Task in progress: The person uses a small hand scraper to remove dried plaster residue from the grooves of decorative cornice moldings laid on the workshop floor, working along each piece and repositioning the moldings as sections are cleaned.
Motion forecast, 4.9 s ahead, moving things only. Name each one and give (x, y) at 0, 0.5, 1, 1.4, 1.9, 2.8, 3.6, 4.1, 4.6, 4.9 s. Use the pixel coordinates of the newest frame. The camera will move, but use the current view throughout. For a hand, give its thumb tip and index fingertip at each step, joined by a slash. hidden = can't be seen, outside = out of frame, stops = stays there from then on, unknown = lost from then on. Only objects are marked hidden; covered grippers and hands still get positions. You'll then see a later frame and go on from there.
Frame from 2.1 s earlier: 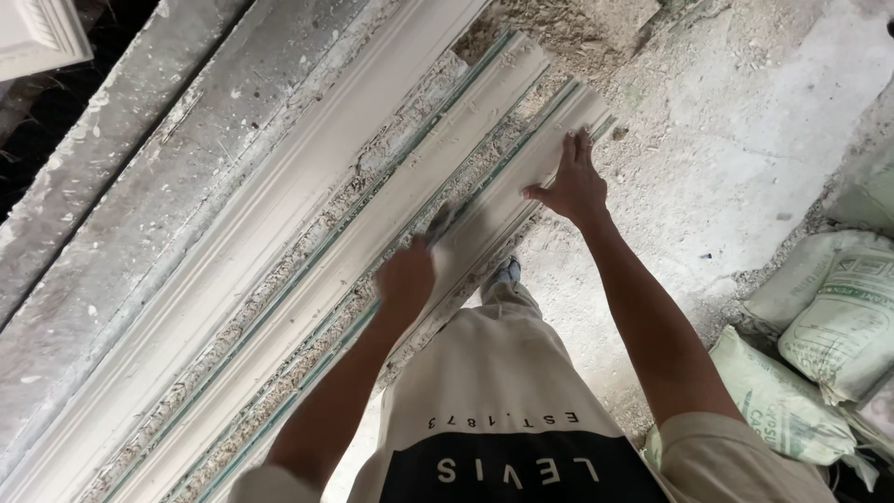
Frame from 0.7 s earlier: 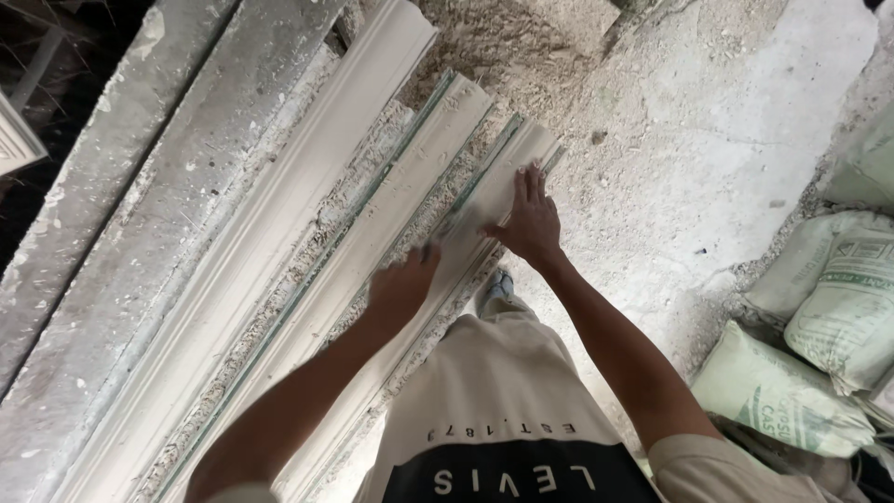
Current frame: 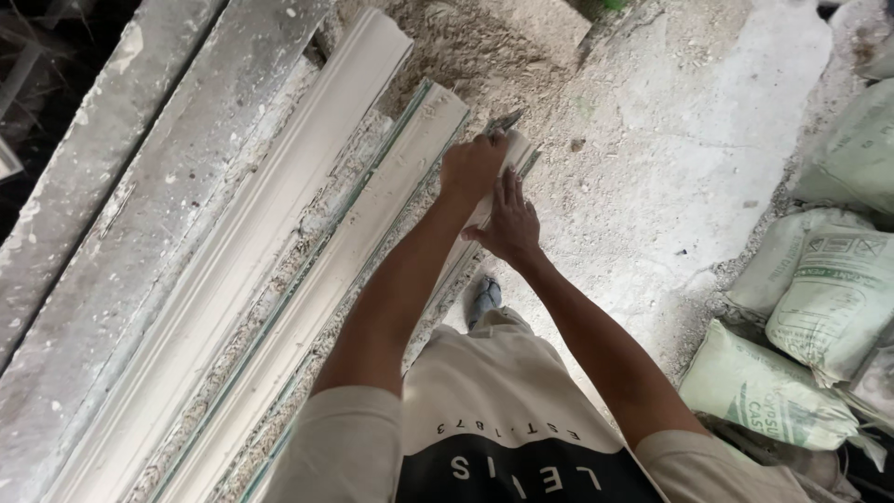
small metal hand scraper with purple and yellow handle: (496, 130) (484, 125) (384, 358) (336, 485) outside outside outside outside stops
left hand: (488, 155)/(493, 133) (482, 137)/(474, 128) (400, 376)/(370, 360) (358, 490)/(342, 490) outside outside outside outside outside outside
right hand: (461, 239)/(499, 169) (463, 234)/(500, 167) (471, 198)/(479, 161) (347, 407)/(352, 400) outside outside outside outside outside outside

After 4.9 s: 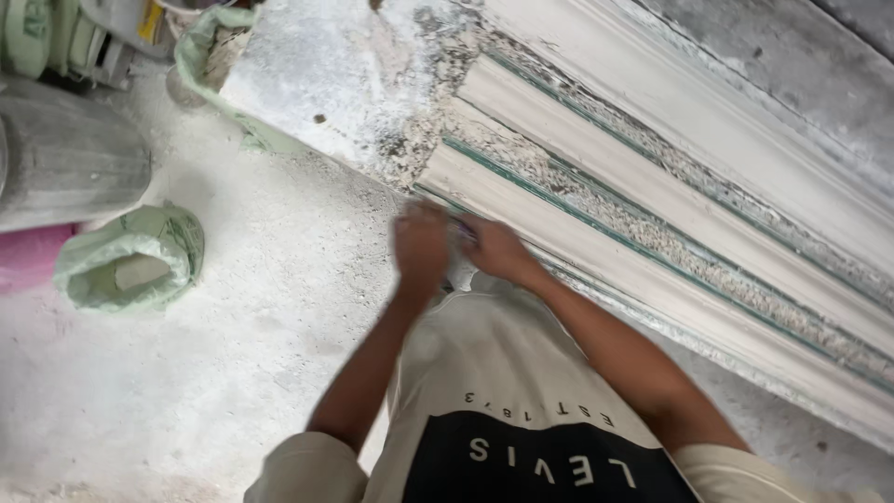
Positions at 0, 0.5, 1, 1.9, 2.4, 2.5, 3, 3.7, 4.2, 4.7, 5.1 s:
small metal hand scraper with purple and yellow handle: (458, 226) (471, 254) (466, 249) (500, 227) (533, 242) (535, 243) (552, 250) (558, 255) (587, 267) (612, 281) (625, 285)
left hand: (458, 242)/(446, 218) (471, 264)/(482, 262) (451, 260)/(455, 239) (472, 216)/(495, 222) (498, 235)/(525, 237) (511, 237)/(535, 242) (523, 242)/(550, 247) (531, 244)/(555, 252) (567, 262)/(580, 265) (593, 268)/(609, 271) (621, 272)/(610, 272)
right hand: (459, 241)/(453, 214) (483, 308)/(476, 265) (553, 336)/(554, 330) (578, 280)/(629, 305) (573, 280)/(622, 306) (573, 279)/(624, 305) (570, 278)/(617, 302) (574, 279)/(627, 304) (574, 284)/(617, 302) (615, 340)/(618, 338) (640, 310)/(668, 321)

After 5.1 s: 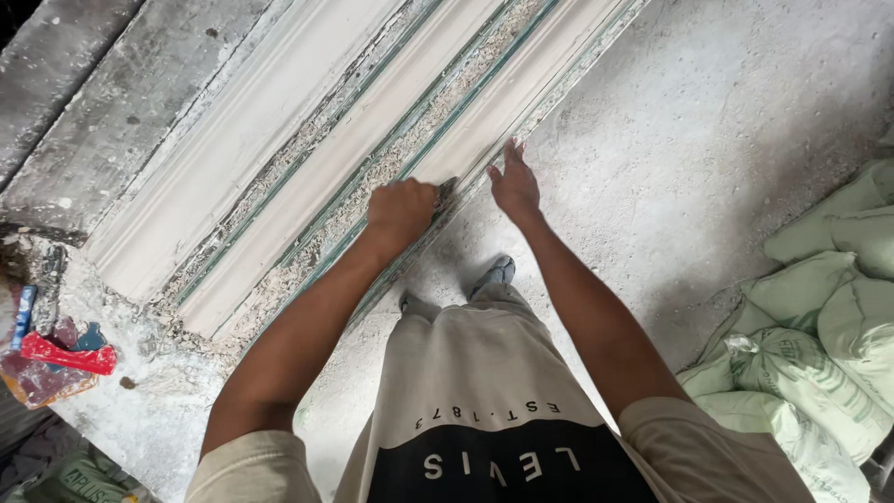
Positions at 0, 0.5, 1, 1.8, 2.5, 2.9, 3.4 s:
small metal hand scraper with purple and yellow handle: (439, 194) (411, 229) (430, 204) (444, 192) (472, 152) (465, 173) (472, 164)
left hand: (420, 201)/(424, 205) (401, 250)/(405, 232) (414, 220)/(421, 203) (435, 203)/(441, 188) (458, 162)/(468, 155) (457, 193)/(460, 175) (461, 189)/(465, 168)
right hand: (486, 164)/(512, 129) (485, 172)/(508, 140) (487, 171)/(509, 138) (488, 174)/(504, 137) (540, 167)/(538, 164) (509, 132)/(543, 97) (511, 141)/(551, 98)

